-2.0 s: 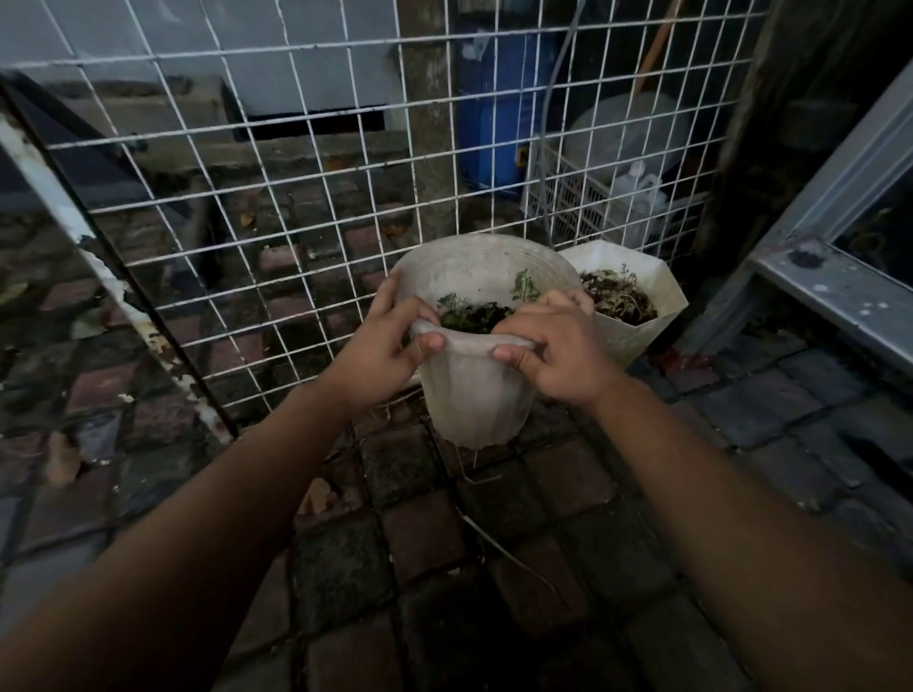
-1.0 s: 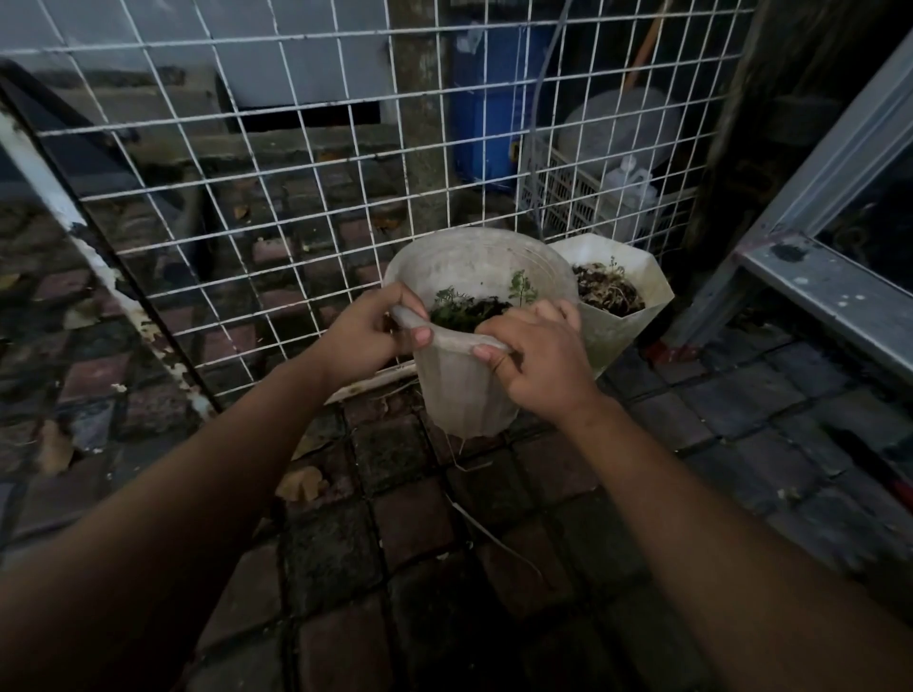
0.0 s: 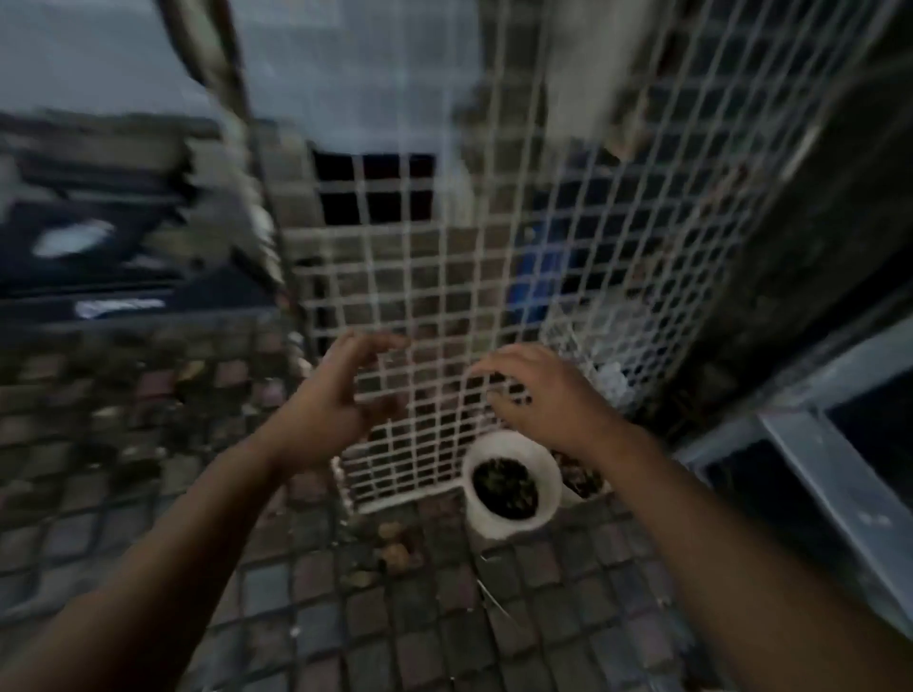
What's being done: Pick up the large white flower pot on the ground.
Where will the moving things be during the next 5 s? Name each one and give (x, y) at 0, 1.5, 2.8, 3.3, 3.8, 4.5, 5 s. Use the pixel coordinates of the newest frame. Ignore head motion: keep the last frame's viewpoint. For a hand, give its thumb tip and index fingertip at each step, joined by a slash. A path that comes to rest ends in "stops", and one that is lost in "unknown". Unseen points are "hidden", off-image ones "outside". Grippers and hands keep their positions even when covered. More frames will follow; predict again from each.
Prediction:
left hand: (406, 399)/(411, 348) outside outside outside outside outside outside
right hand: (488, 394)/(471, 365) outside outside outside outside outside outside

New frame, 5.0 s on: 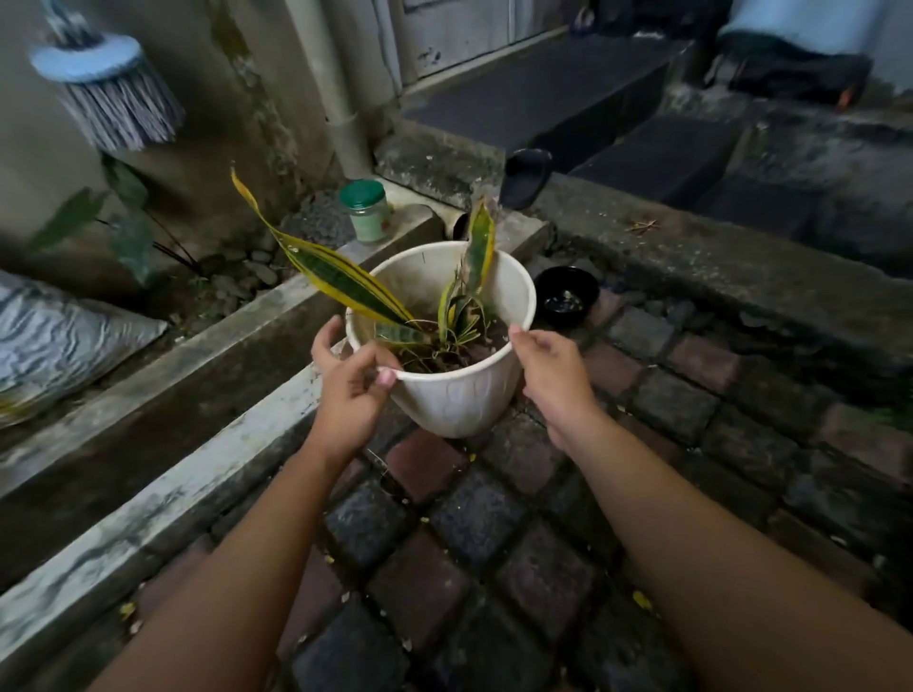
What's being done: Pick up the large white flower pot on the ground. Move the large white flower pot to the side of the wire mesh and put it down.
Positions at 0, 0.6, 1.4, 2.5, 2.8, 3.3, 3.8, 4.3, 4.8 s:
white pot with snake plant: (445, 335) (423, 340) (420, 337) hidden hidden hidden hidden hidden hidden
left hand: (398, 370)/(398, 377) (436, 398)/(375, 350) (442, 432)/(378, 367) unknown
right hand: (513, 326)/(506, 344) (459, 373)/(501, 354) (460, 406)/(500, 353) unknown

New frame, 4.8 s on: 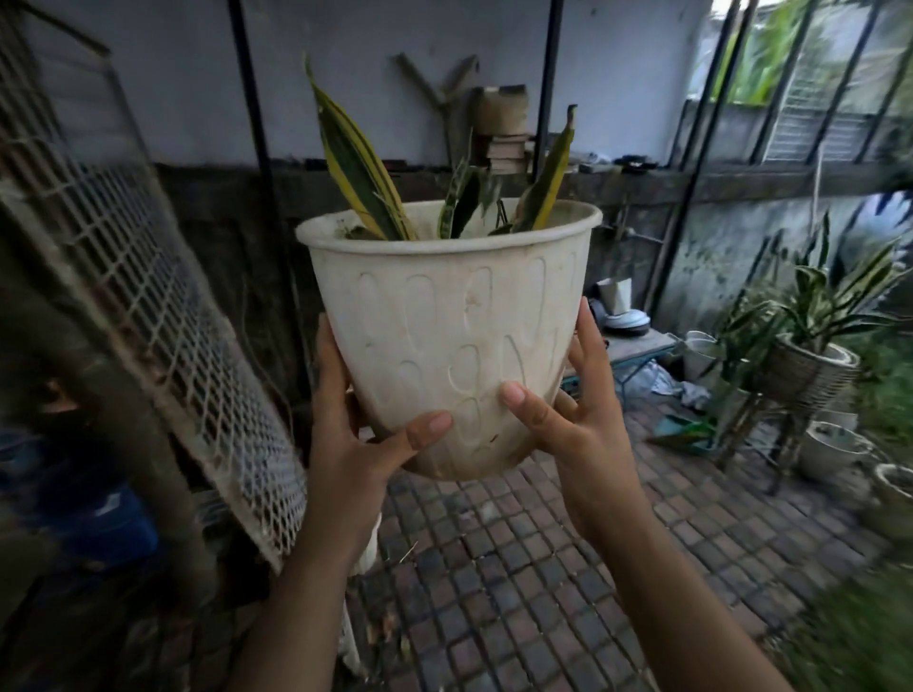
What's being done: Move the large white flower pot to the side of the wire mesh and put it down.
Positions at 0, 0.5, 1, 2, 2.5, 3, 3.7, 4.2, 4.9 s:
white pot with snake plant: (452, 331) (465, 272) (400, 276) (372, 389) (378, 537) (373, 590) (373, 601) (382, 606) (387, 601)
left hand: (450, 421)/(338, 303) (461, 321)/(406, 271) (403, 315)/(355, 289) (392, 406)/(354, 416) (400, 548)/(378, 567) (388, 618)/(372, 629) (405, 622)/(390, 632) (406, 637)/(397, 633) (395, 630)/(379, 628)
right hand: (500, 390)/(575, 291) (490, 311)/(517, 269) (426, 294)/(434, 264) (398, 374)/(376, 372) (395, 517)/(376, 514) (398, 569)/(377, 561) (394, 591)/(380, 576) (401, 587)/(386, 582) (382, 574)/(362, 566)

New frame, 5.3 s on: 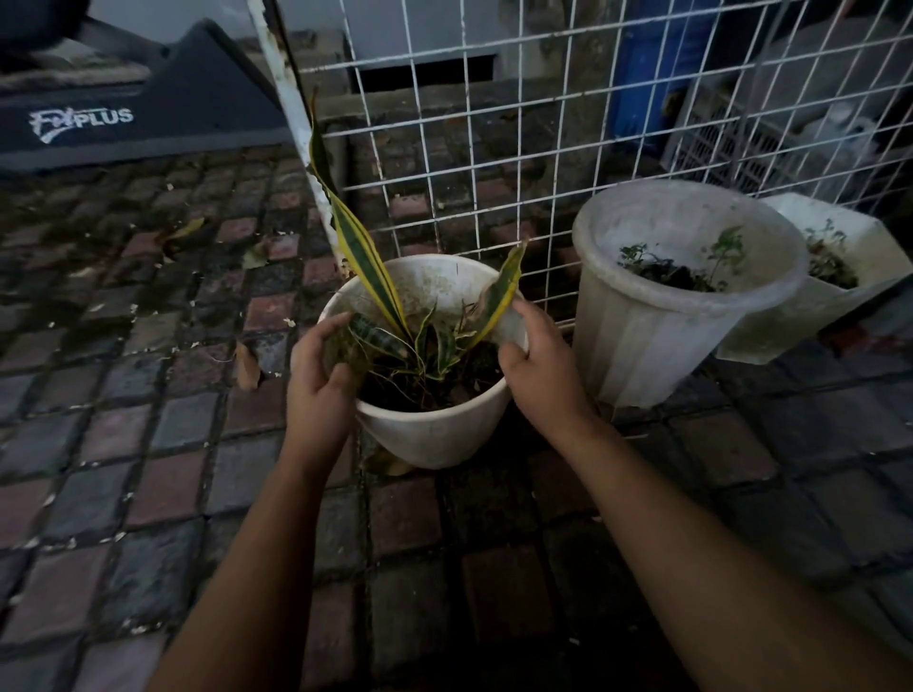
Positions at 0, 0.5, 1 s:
left hand: (344, 375)/(348, 319) (370, 389)/(370, 334) (378, 334)/(360, 295)
right hand: (504, 347)/(510, 295) (466, 382)/(484, 392) (467, 372)/(470, 387)

